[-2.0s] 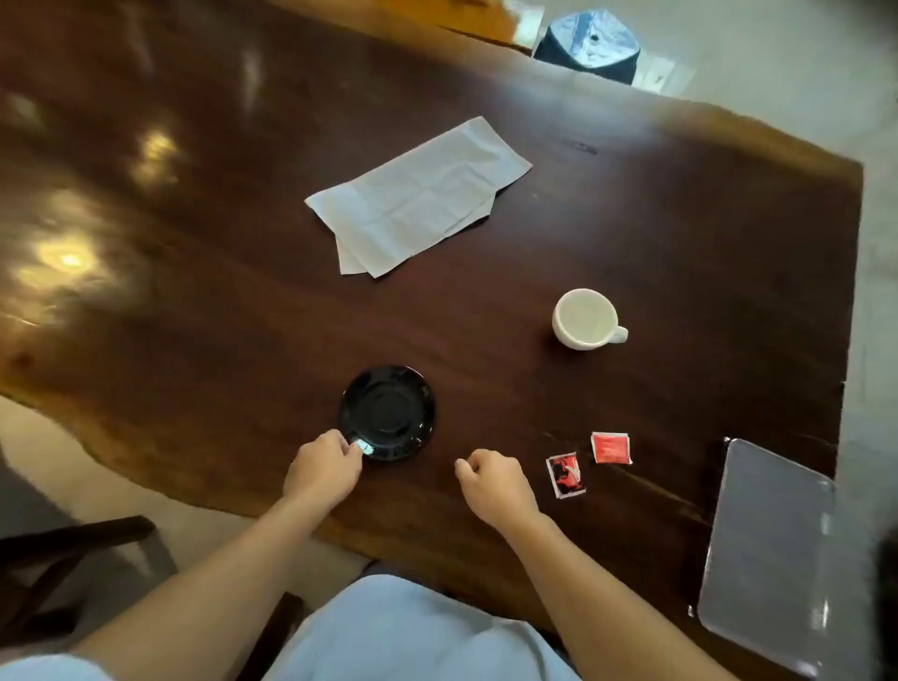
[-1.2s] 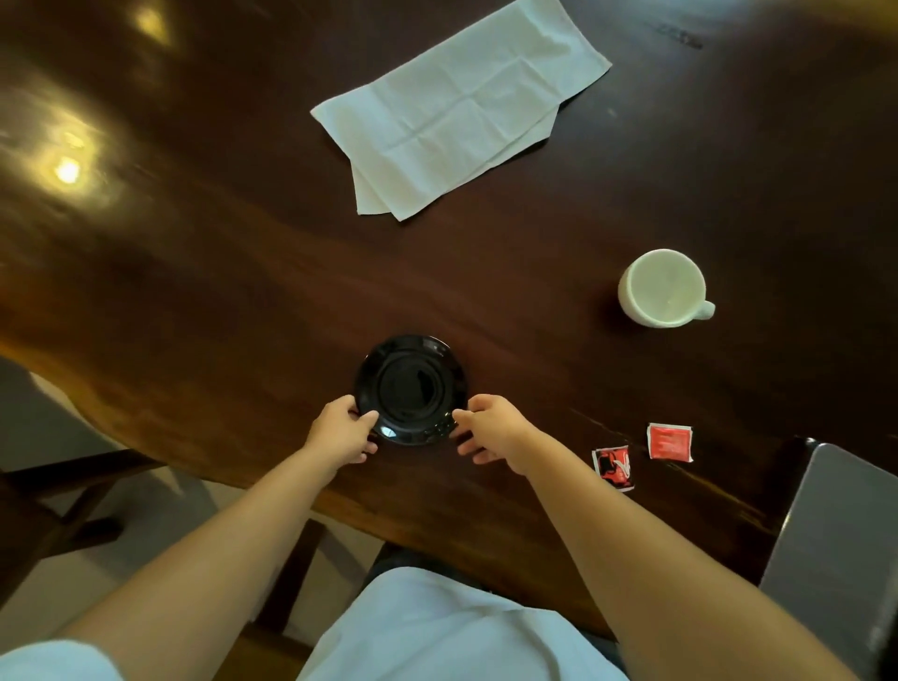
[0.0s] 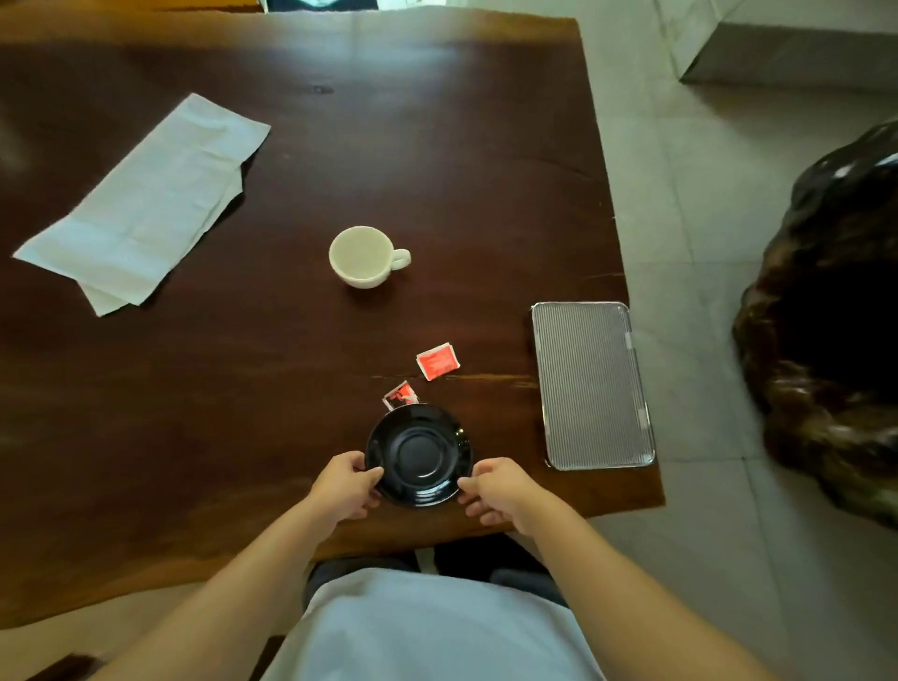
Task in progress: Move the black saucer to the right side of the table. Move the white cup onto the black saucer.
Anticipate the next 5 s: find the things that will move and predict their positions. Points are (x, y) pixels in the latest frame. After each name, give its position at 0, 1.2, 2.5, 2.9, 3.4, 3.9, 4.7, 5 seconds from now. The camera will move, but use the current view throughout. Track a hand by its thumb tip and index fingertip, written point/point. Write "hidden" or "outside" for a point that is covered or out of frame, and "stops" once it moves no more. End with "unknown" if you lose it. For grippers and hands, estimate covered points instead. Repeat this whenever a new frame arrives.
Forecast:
black saucer: (418, 455) (494, 410) (496, 397) stops
left hand: (378, 466)/(381, 469) (455, 428)/(455, 418) (461, 430)/(445, 402) (463, 441)/(465, 430) (429, 446)/(428, 439) (385, 454)/(381, 451) (299, 385)/(298, 382) (305, 342)/(306, 338)
right hand: (460, 479)/(462, 483) (536, 436)/(535, 435) (528, 436)/(534, 423) (528, 437)/(523, 435) (489, 438)/(481, 438) (439, 432)/(434, 432) (372, 355)/(373, 355) (364, 298)/(366, 298)

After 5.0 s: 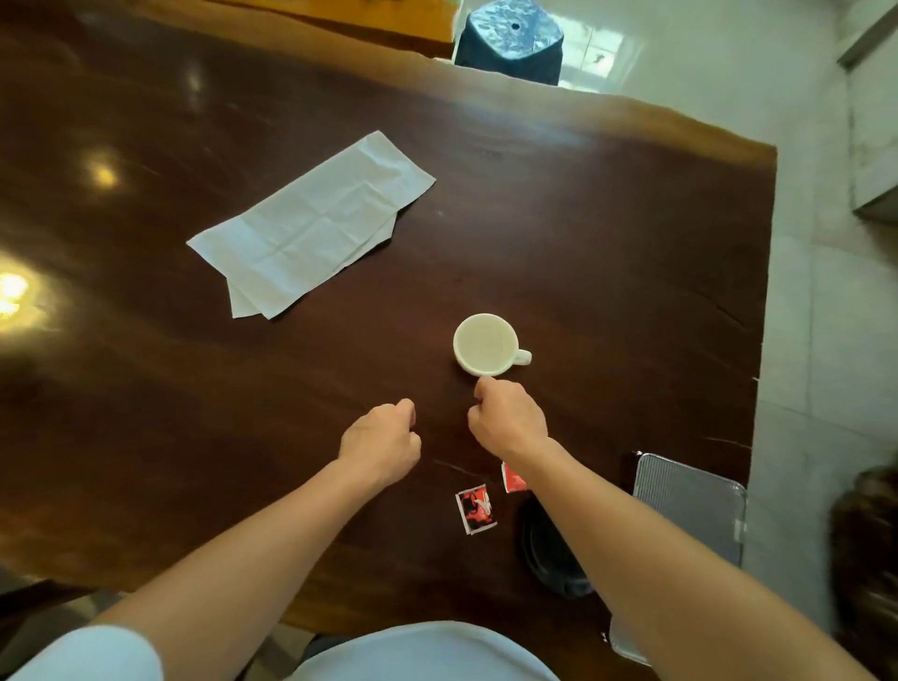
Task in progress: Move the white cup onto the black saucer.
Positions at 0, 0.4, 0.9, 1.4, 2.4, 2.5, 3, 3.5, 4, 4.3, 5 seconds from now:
white cup: (485, 345) (485, 345) (481, 363) (470, 415) (570, 565) (582, 573) (629, 595) (587, 552) (577, 542) stops
left hand: (409, 427)/(409, 419) (457, 382)/(452, 355) (468, 376)/(462, 329) (453, 425)/(460, 381) (563, 622)/(575, 524) (585, 625)/(591, 533) (654, 639)/(643, 560) (608, 590)/(580, 503) (582, 579)/(565, 498) (560, 582)/(556, 504) (449, 558)/(445, 558)
right hand: (480, 404)/(479, 399) (516, 370)/(527, 325) (476, 402)/(510, 346) (458, 447)/(494, 407) (557, 599)/(588, 529) (571, 603)/(600, 536) (624, 594)/(644, 562) (592, 570)/(612, 528) (597, 573)/(614, 524) (593, 576)/(607, 540) (499, 573)/(490, 571)

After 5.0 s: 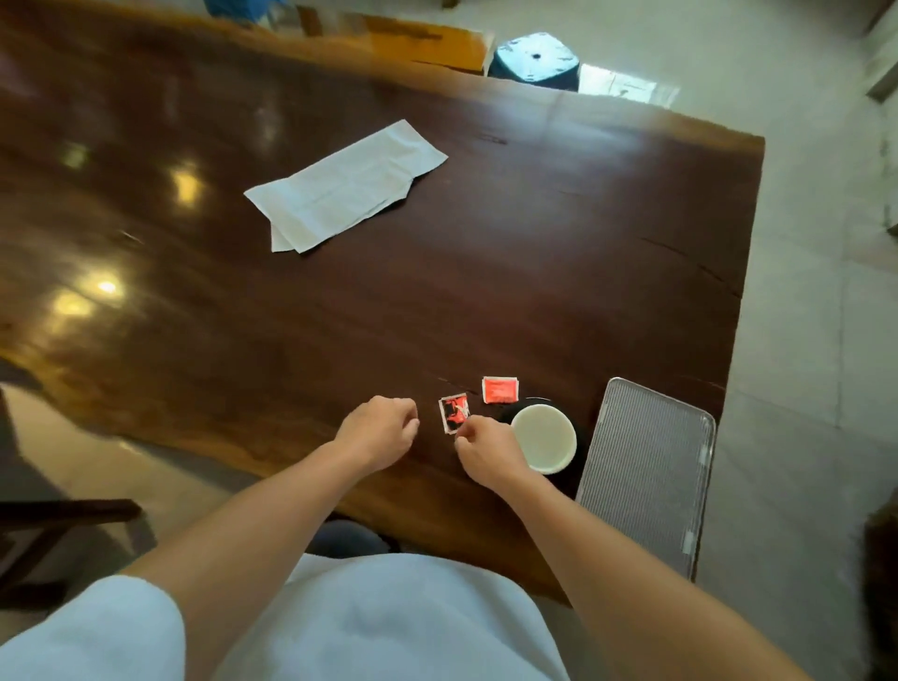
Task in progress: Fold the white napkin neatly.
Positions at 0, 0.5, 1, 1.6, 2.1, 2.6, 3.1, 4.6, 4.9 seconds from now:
white cloth napkin: (344, 188) (344, 188) (344, 188) (344, 193) (350, 210) (361, 227) (384, 201) (370, 343) (373, 335)
left hand: (418, 414)/(416, 420) (314, 324)/(311, 335) (274, 256)/(268, 256) (292, 256)/(288, 258) (294, 254)/(285, 259) (232, 159)/(219, 166) (181, 55)/(175, 58) (246, 343)/(243, 350) (251, 311)/(252, 323)
right hand: (460, 435)/(454, 439) (366, 334)/(362, 340) (289, 258)/(304, 248) (309, 266)/(313, 266) (369, 245)/(374, 257) (464, 192)/(466, 209) (523, 98)/(523, 109) (495, 346)/(492, 350) (485, 296)/(485, 300)

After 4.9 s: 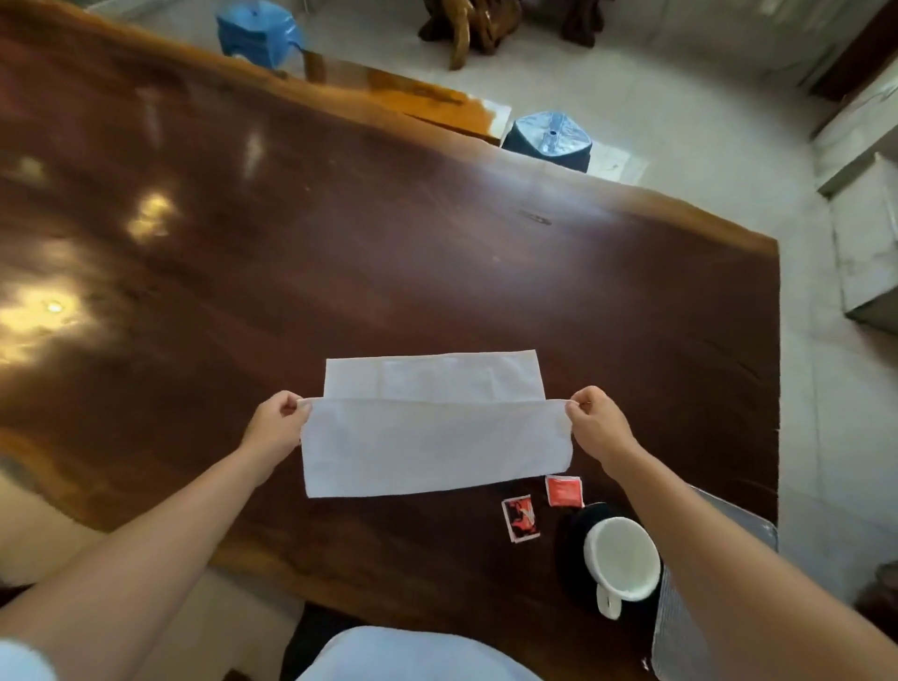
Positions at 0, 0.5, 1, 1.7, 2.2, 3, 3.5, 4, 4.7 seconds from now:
white cloth napkin: (435, 428) (432, 402) (433, 396) (440, 387) (441, 399) (446, 404) (441, 407) (396, 397) (377, 409)
left hand: (308, 402)/(308, 415) (317, 367)/(321, 379) (323, 359)/(320, 371) (399, 427)/(383, 381) (394, 419)/(379, 382) (409, 426)/(386, 383) (377, 465)/(365, 422) (378, 464)/(364, 421) (343, 409)/(332, 414)
right hand: (570, 402)/(569, 405) (543, 355)/(544, 359) (529, 342)/(531, 347) (381, 387)/(389, 360) (505, 390)/(514, 361) (512, 390)/(549, 363) (540, 385)/(537, 383) (413, 357)/(414, 369) (404, 436)/(412, 418)

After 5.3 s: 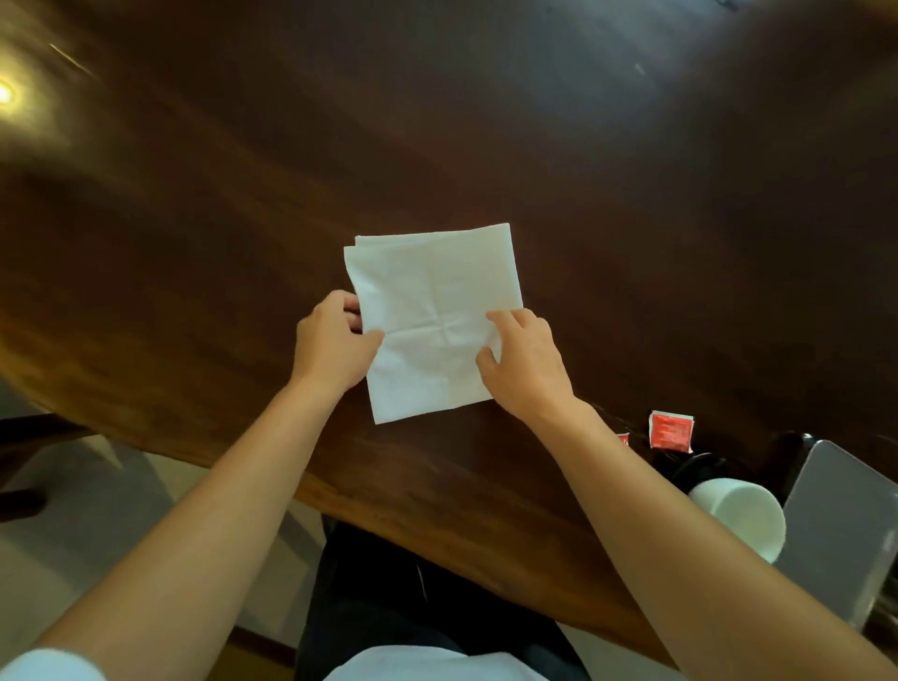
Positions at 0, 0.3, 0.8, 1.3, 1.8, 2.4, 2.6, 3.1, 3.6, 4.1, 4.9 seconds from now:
white cloth napkin: (438, 324) (441, 319) (443, 315) (441, 304) (446, 308) (443, 307) (444, 307) (446, 314) (496, 271) (503, 302) (522, 271)
left hand: (379, 327)/(364, 309) (383, 302)/(380, 292) (375, 292)/(367, 281) (384, 289)/(353, 245) (406, 303)/(377, 251) (416, 308)/(376, 249) (421, 313)/(378, 250) (401, 252)/(411, 214) (452, 177)/(455, 176) (485, 240)/(513, 220) (434, 243)/(476, 217)
right hand: (486, 341)/(493, 306) (472, 326)/(479, 291) (452, 315)/(458, 280) (414, 306)/(415, 256) (459, 298)/(471, 246) (482, 291)/(509, 237) (479, 285)/(507, 233) (508, 260)/(494, 249) (588, 240)/(564, 235) (574, 279)/(558, 270) (561, 337)/(556, 326)

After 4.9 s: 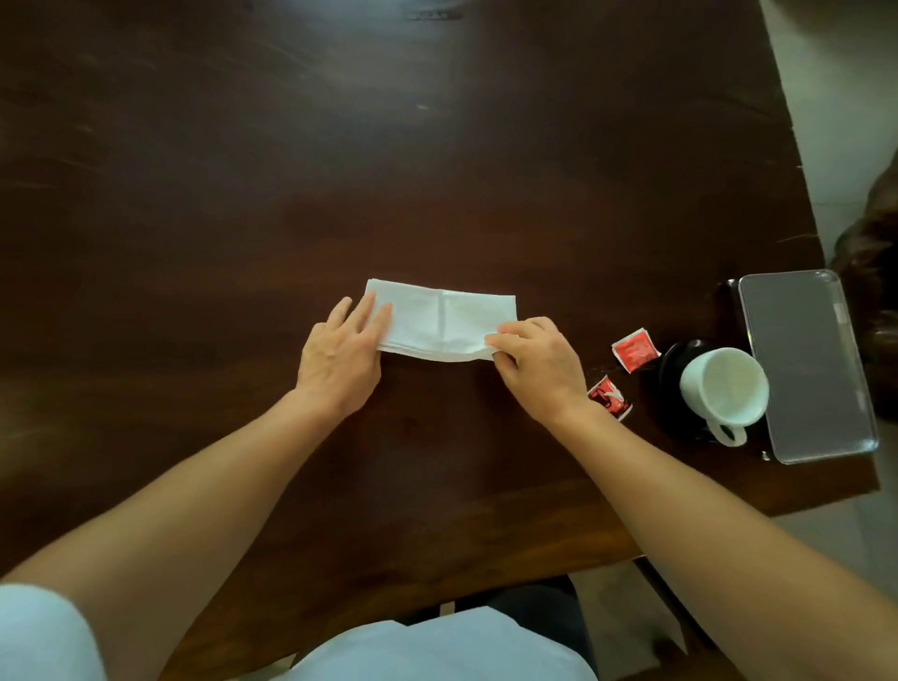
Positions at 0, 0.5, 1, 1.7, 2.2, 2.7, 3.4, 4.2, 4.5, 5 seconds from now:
white cloth napkin: (442, 322) (439, 337) (445, 186) (416, 351) (423, 349) (424, 346) (428, 348) (421, 367) (423, 373) (424, 399)
left hand: (364, 347)/(381, 305) (372, 284)/(382, 284) (323, 200)/(360, 173) (355, 346)/(356, 351) (354, 318)/(351, 342) (360, 308)/(354, 332) (417, 358)/(408, 310) (421, 422)/(371, 371) (425, 441)/(382, 382) (407, 475)/(395, 414)
right hand: (503, 350)/(495, 344) (504, 287)/(502, 298) (547, 203)/(539, 195) (480, 338)/(484, 336) (493, 329)/(492, 345) (501, 322)/(500, 340) (406, 332)/(410, 301) (449, 342)/(457, 297) (467, 356)/(499, 315) (478, 363)/(475, 362)

